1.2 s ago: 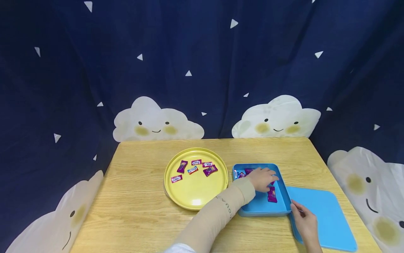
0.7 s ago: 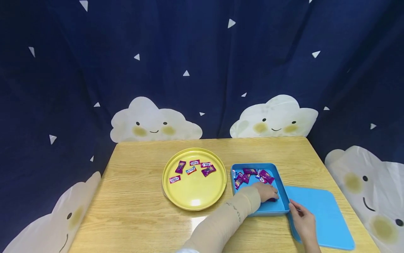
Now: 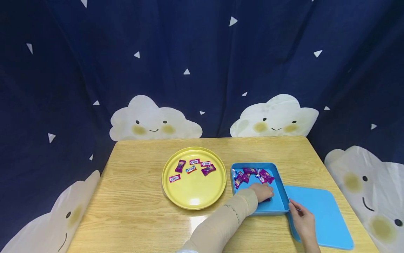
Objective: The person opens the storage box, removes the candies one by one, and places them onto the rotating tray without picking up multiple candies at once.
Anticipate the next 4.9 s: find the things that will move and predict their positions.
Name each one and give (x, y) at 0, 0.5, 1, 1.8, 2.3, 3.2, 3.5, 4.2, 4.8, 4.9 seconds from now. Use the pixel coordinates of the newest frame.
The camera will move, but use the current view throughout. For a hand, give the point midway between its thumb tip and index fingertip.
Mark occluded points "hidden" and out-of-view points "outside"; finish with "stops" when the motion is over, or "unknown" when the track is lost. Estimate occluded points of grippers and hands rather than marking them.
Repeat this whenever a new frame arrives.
purple wrapped candy: (268, 197) (266, 194) hidden hidden (196, 175) (194, 177) (194, 177) (190, 177) stops
left hand: (269, 198) (269, 191) (264, 175) (212, 167) (196, 173) (195, 174) (197, 173) (232, 158) (251, 172) (251, 175)

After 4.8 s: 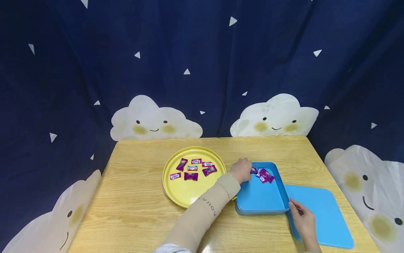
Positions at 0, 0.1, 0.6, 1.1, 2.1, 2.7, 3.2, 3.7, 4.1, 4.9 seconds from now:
purple wrapped candy: hidden hidden hidden hidden hidden (245, 164) (230, 164) (219, 174) (217, 181) (216, 183)
left hand: (251, 171) (251, 174) (249, 175) (249, 176) (250, 176) (246, 164) (231, 166) (219, 175) (216, 180) (217, 182)

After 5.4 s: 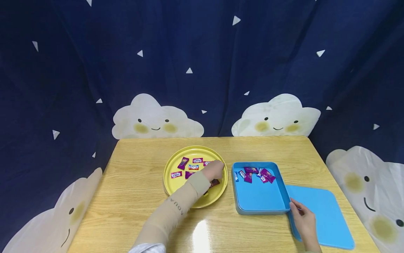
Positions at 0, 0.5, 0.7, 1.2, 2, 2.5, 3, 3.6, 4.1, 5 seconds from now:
small blue and white candy: (236, 176) (236, 176) hidden hidden hidden hidden hidden hidden (230, 162) hidden
left hand: (222, 174) (243, 166) (248, 168) (250, 174) (248, 174) (247, 175) (247, 174) (248, 169) (229, 164) (206, 177)

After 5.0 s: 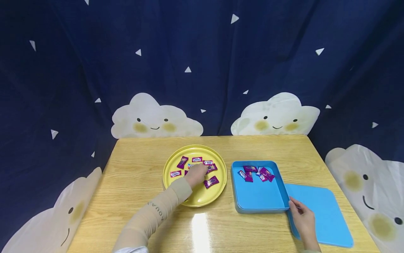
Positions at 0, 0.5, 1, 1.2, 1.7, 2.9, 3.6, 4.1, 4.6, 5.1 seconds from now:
left hand: (205, 176) (206, 181) (204, 183) (204, 183) (206, 179) (253, 169) (249, 173) (249, 175) (250, 177) (251, 179)

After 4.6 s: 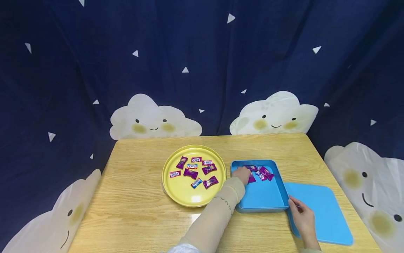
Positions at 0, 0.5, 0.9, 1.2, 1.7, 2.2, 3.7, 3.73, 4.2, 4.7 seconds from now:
small blue, white and red candy: hidden hidden hidden hidden (249, 164) (221, 159) hidden hidden hidden (178, 180)
left hand: (249, 176) (251, 178) (250, 179) (248, 177) (248, 166) (219, 162) unknown

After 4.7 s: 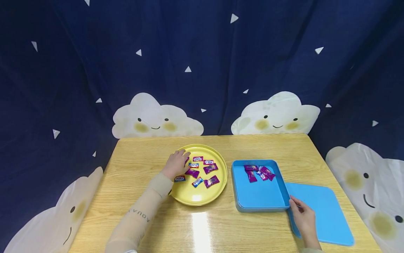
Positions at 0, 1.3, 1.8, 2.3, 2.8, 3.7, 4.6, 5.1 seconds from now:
purple wrapped candy: (252, 177) (252, 177) (253, 179) (254, 181) (255, 182) (255, 180) (238, 171) (204, 173)
left hand: (191, 160) (258, 163) (261, 175) (258, 177) (256, 179) (256, 174) (238, 170) (205, 174)

